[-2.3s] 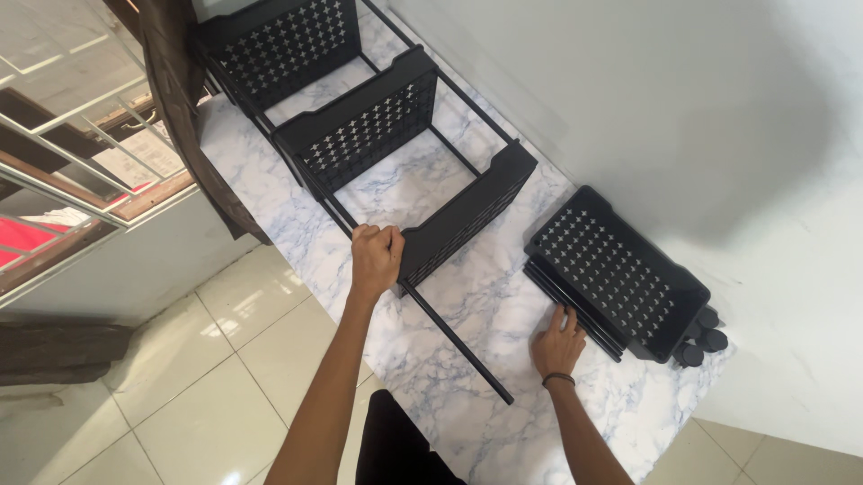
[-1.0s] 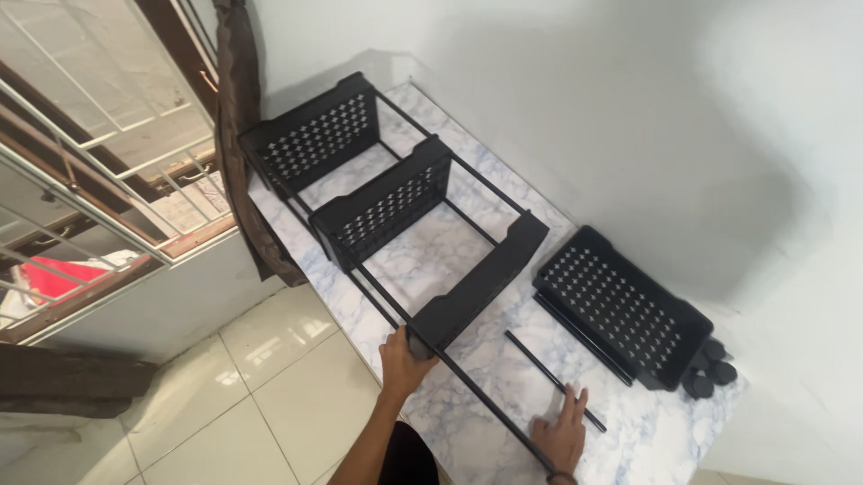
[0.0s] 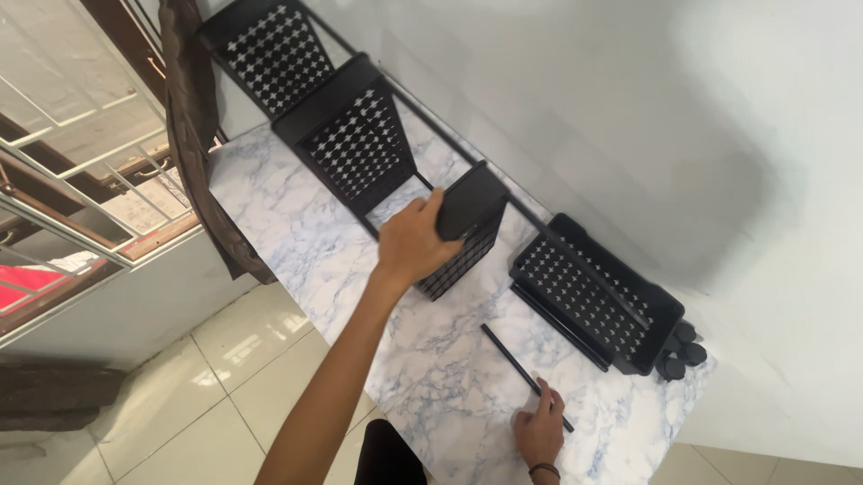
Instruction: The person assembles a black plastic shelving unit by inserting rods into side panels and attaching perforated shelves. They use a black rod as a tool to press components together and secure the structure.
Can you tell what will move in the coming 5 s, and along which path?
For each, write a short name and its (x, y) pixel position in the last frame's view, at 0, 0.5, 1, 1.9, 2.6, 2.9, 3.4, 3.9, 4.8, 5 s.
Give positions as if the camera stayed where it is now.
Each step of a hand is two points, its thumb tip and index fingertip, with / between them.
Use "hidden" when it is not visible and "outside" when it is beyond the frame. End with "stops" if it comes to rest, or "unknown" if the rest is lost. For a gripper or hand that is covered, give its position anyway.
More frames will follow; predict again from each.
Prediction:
black plastic shelving unit: (353, 145) (369, 136) (379, 140) (376, 140) (369, 136) (368, 140) (365, 139) (369, 134) stops
black rod: (527, 377) (496, 402) (504, 467) (505, 304) (522, 302) (523, 298) (523, 299) (516, 290) stops
left hand: (460, 242)/(438, 187) (488, 183)/(475, 177) (460, 183)/(451, 190) (454, 182)/(441, 200) (452, 179)/(441, 197) (450, 177)/(439, 194) (448, 174)/(440, 189) stops
right hand: (527, 414)/(541, 380) (491, 390)/(503, 370) (446, 460)/(458, 428) (470, 262)/(476, 256) (467, 240)/(472, 250) (465, 239)/(473, 242) (464, 234)/(471, 249) (460, 239)/(470, 236) (460, 234)/(467, 226) (463, 230)/(469, 229)

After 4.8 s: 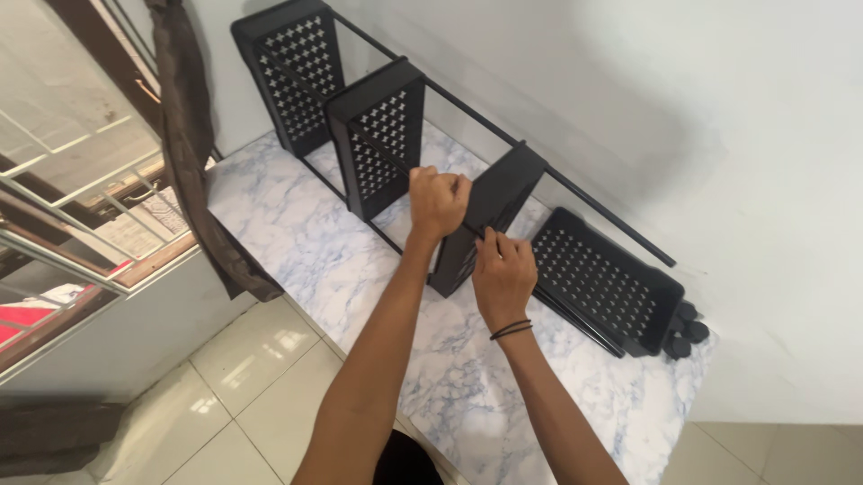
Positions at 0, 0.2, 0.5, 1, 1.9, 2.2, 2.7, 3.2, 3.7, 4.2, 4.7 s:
black plastic shelving unit: (380, 141) (380, 141) (385, 137) (383, 123) (379, 100) (382, 95) (377, 85) (365, 66) (380, 72) stops
black rod: (543, 290) (543, 292) (543, 290) (532, 278) (530, 232) (527, 222) (522, 208) (516, 204) (512, 217) (513, 214) (534, 225)
left hand: (464, 175)/(457, 191) (465, 177)/(457, 195) (466, 179)/(451, 196) (456, 160)/(441, 181) (456, 142)/(437, 157) (459, 134)/(440, 147) (462, 133)/(439, 144) (455, 127)/(435, 142) (450, 141)/(433, 152) (457, 133)/(449, 139) (467, 136)/(462, 145)
right hand: (479, 239)/(487, 231) (480, 235)/(486, 233) (483, 228)/(481, 236) (465, 220)/(473, 210) (469, 183)/(478, 177) (468, 176)/(477, 173) (470, 162)/(481, 163) (466, 165)/(468, 172) (459, 171)/(469, 172) (462, 172)/(471, 170) (483, 178)/(483, 197)

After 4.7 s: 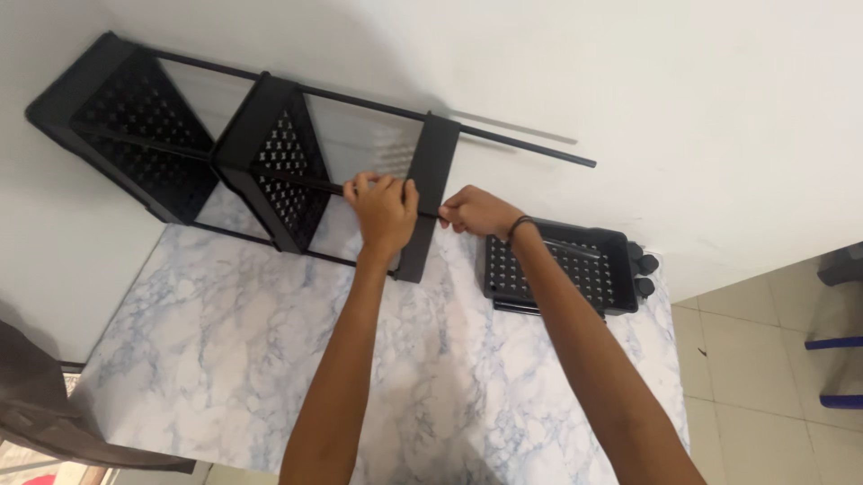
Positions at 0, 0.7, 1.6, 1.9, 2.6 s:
black plastic shelving unit: (276, 164) (260, 174) (292, 190) (283, 188) (271, 180)
black rod: (514, 236) (510, 256) (527, 307) (525, 313) (526, 317)
left hand: (412, 184)/(407, 193) (412, 207)/(402, 225) (419, 237)/(413, 256) (421, 242)/(413, 261) (414, 249)/(406, 273)
right hand: (442, 213)/(450, 230) (446, 242)/(450, 236) (453, 285)/(455, 277) (452, 278)/(456, 296) (454, 294)/(457, 295)

